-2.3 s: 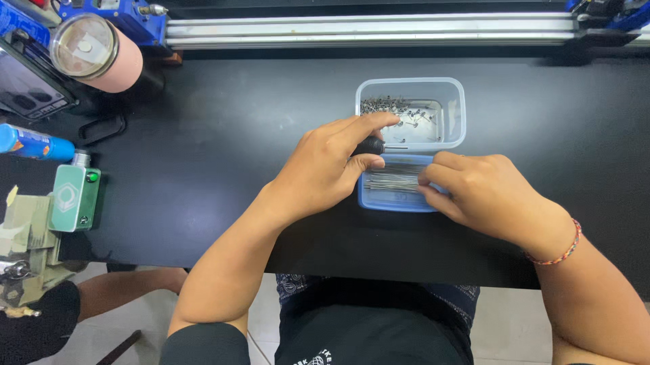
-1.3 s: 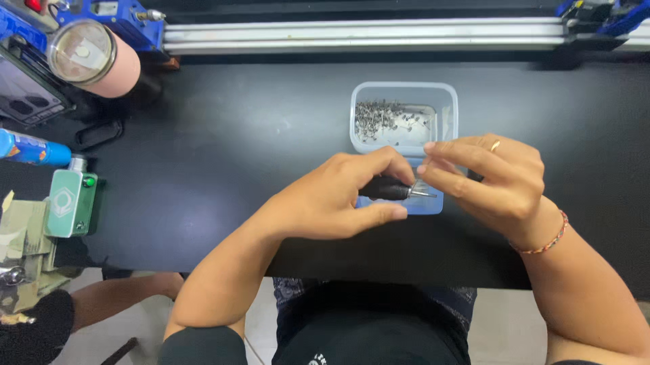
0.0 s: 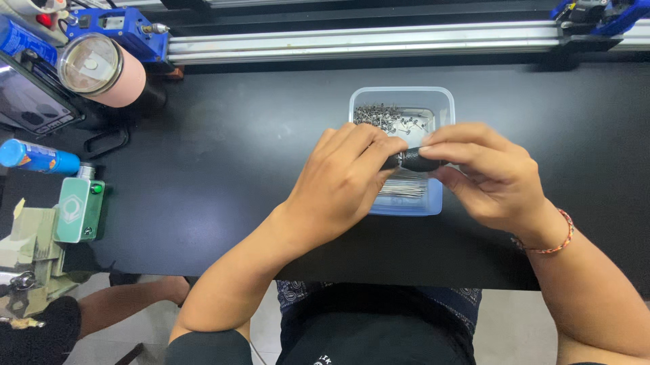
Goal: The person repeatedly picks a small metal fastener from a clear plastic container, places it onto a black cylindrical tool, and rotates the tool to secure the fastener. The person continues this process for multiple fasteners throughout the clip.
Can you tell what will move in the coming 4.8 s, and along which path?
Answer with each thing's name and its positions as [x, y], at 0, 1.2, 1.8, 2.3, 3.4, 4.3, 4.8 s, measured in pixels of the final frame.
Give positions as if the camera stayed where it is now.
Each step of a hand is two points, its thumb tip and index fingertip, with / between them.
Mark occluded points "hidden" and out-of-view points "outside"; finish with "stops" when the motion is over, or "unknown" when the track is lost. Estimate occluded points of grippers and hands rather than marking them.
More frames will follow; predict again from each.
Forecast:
black coiling tool with metal rod: [389, 161] [380, 158] [371, 156] [374, 157] [354, 143] [375, 185] [381, 153]
black cylindrical winding cap: [422, 159] [426, 164] [422, 164] [426, 165] hidden hidden [453, 160]
thin metal wire: hidden hidden hidden hidden hidden [403, 175] [392, 112]
left hand: [389, 169]/[400, 148] [378, 164]/[412, 149] [381, 160]/[403, 152] [385, 160]/[409, 151] [352, 153]/[372, 119] [391, 202]/[396, 185] [381, 160]/[390, 145]
right hand: [434, 167]/[426, 154] [449, 154]/[429, 146] [423, 183]/[430, 152] [413, 191]/[427, 150] [410, 188]/[421, 187] [417, 163]/[413, 173] [459, 177]/[437, 167]

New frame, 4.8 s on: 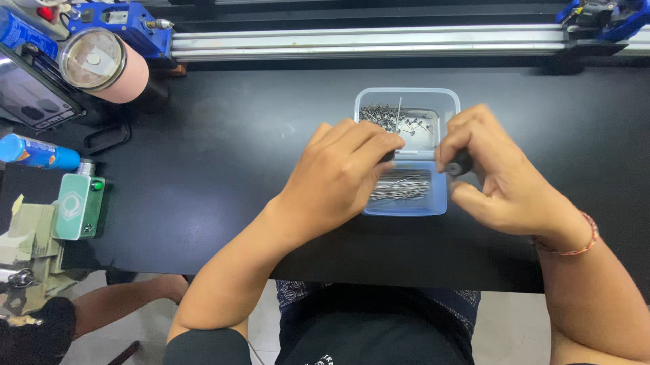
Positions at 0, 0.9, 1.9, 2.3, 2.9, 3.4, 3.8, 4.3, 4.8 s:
black coiling tool with metal rod: [387, 155] [392, 164] [376, 157] [378, 159] [379, 158] [340, 114] [361, 134] [364, 164] [357, 166]
black cylindrical winding cap: [459, 163] [429, 162] [427, 163] [426, 165] [430, 166] [461, 150] [462, 158] [463, 168] [464, 178]
thin metal wire: [399, 115] [408, 165] hidden hidden hidden hidden hidden hidden hidden
left hand: [387, 162]/[396, 148] [399, 168]/[399, 152] [375, 161]/[408, 150] [371, 159]/[412, 151] [383, 163]/[411, 152] [334, 125]/[350, 78] [370, 149]/[378, 97] [372, 180]/[392, 153] [370, 179]/[379, 155]
right hand: [464, 180]/[443, 170] [436, 184]/[421, 148] [425, 191]/[434, 151] [446, 158]/[434, 141] [416, 189]/[429, 153] [431, 155]/[443, 144] [409, 181]/[433, 191] [428, 186]/[432, 185] [426, 177]/[429, 175]

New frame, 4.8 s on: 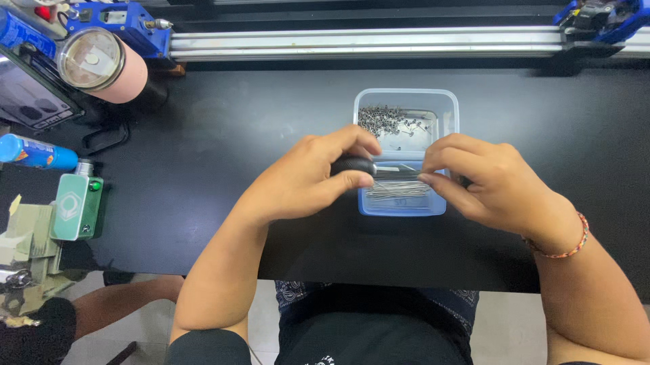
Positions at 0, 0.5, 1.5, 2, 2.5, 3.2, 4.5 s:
black coiling tool with metal rod: [355, 167] [382, 194] [386, 165] [387, 166] [397, 165] [382, 162] [342, 119]
black cylindrical winding cap: [462, 179] [446, 174] [414, 164] [425, 164] [429, 163] [434, 166] [445, 167]
thin metal wire: [409, 168] [409, 183] [394, 161] [403, 165] [407, 164] [410, 179] hidden
left hand: [368, 180]/[378, 157] [395, 212]/[400, 194] [381, 165]/[391, 154] [395, 174]/[392, 150] [388, 160]/[411, 118] [383, 163]/[420, 152] [340, 128]/[356, 81]
right hand: [425, 178]/[427, 176] [422, 169]/[421, 179] [420, 185]/[420, 162] [432, 173]/[415, 155] [428, 178]/[435, 148] [447, 136]/[450, 204] [413, 167]/[419, 163]

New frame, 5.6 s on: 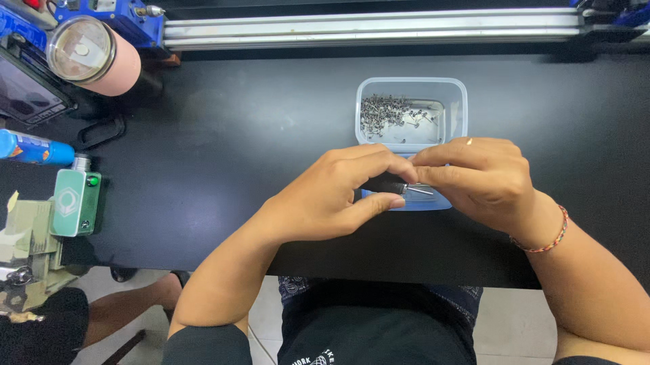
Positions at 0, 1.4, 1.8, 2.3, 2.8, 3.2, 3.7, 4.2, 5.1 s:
black coiling tool with metal rod: [386, 185] [387, 160] [369, 155] [371, 155] [372, 156] [378, 158] [375, 168] [394, 170] [357, 131]
black cylindrical winding cap: hidden [422, 157] [421, 159] [425, 160] [427, 162] [426, 165] [461, 161] [451, 174] [466, 168]
thin metal wire: [409, 180] [401, 158] hidden hidden hidden hidden [406, 172] [409, 171] hidden
left hand: [400, 200]/[413, 183] [387, 163]/[394, 143] [372, 158]/[403, 144] [375, 157]/[404, 147] [390, 163]/[409, 148] [388, 159]/[413, 151] [397, 186]/[400, 111] [403, 177]/[417, 132] [343, 143]/[368, 128]
right hand: [428, 172]/[415, 177] [431, 155]/[421, 178] [424, 188]/[430, 146] [427, 186]/[434, 147] [427, 179]/[432, 150] [447, 155]/[431, 143] [446, 177]/[466, 161] [413, 183]/[420, 168] [403, 190]/[430, 188]

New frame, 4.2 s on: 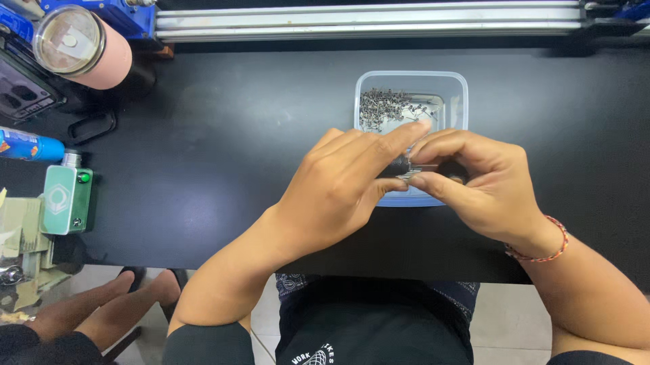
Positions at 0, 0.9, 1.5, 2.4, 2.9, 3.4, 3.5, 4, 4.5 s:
black coiling tool with metal rod: [395, 166] [357, 127] [374, 160] [388, 178] [410, 135] [394, 135] [393, 134] [404, 152] [389, 146]
black cylindrical winding cap: [453, 170] [468, 164] [477, 160] [480, 155] [482, 152] [449, 134] [447, 133] [434, 149] [437, 150]
thin metal wire: hidden hidden [427, 151] [410, 166] [415, 97] [402, 100] [401, 100] [415, 148] [422, 173]
left hand: [404, 173]/[419, 127] [343, 139]/[368, 124] [377, 177]/[404, 147] [401, 192]/[406, 173] [398, 129]/[415, 125] [386, 138]/[405, 117] [387, 139]/[404, 117] [400, 161]/[419, 137] [374, 148]/[431, 126]
right hand: [414, 180]/[421, 164] [403, 187]/[430, 185] [433, 157]/[435, 153] [428, 159]/[417, 169] [473, 162]/[488, 152] [451, 155]/[459, 125] [452, 148]/[457, 126] [464, 155]/[435, 163] [468, 138]/[437, 135]

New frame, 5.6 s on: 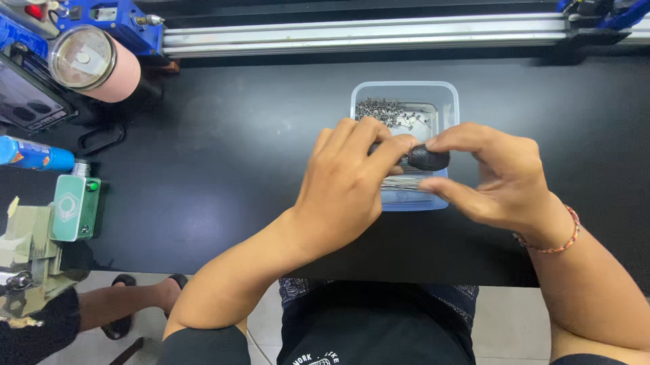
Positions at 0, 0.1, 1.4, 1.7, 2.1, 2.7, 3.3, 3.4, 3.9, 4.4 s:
black coiling tool with metal rod: [375, 150] [395, 154] [358, 120] [362, 150] [363, 164] [381, 184] [386, 158] [382, 156] [386, 156] [393, 158]
black cylindrical winding cap: [428, 157] [433, 155] hidden hidden hidden hidden [470, 158] [449, 171] [413, 156] [425, 155]
thin metal wire: hidden hidden hidden hidden [412, 172] [410, 179] [396, 121] [390, 119] [393, 133] [405, 156]
left hand: [384, 155]/[411, 143] [393, 155]/[412, 106] [357, 129]/[373, 85] [368, 165]/[388, 137] [378, 180]/[388, 160] [399, 204]/[402, 184] [389, 167]/[398, 150] [382, 165]/[392, 148] [381, 166]/[394, 145] [396, 164]/[405, 138]
right hand: [423, 190]/[436, 144] [437, 163]/[442, 162] [417, 188]/[419, 193] [418, 184]/[421, 181] [429, 175]/[433, 173] [423, 169]/[418, 178] [446, 164]/[447, 145] [455, 186]/[446, 178] [422, 172]/[418, 150] [445, 138]/[454, 203]

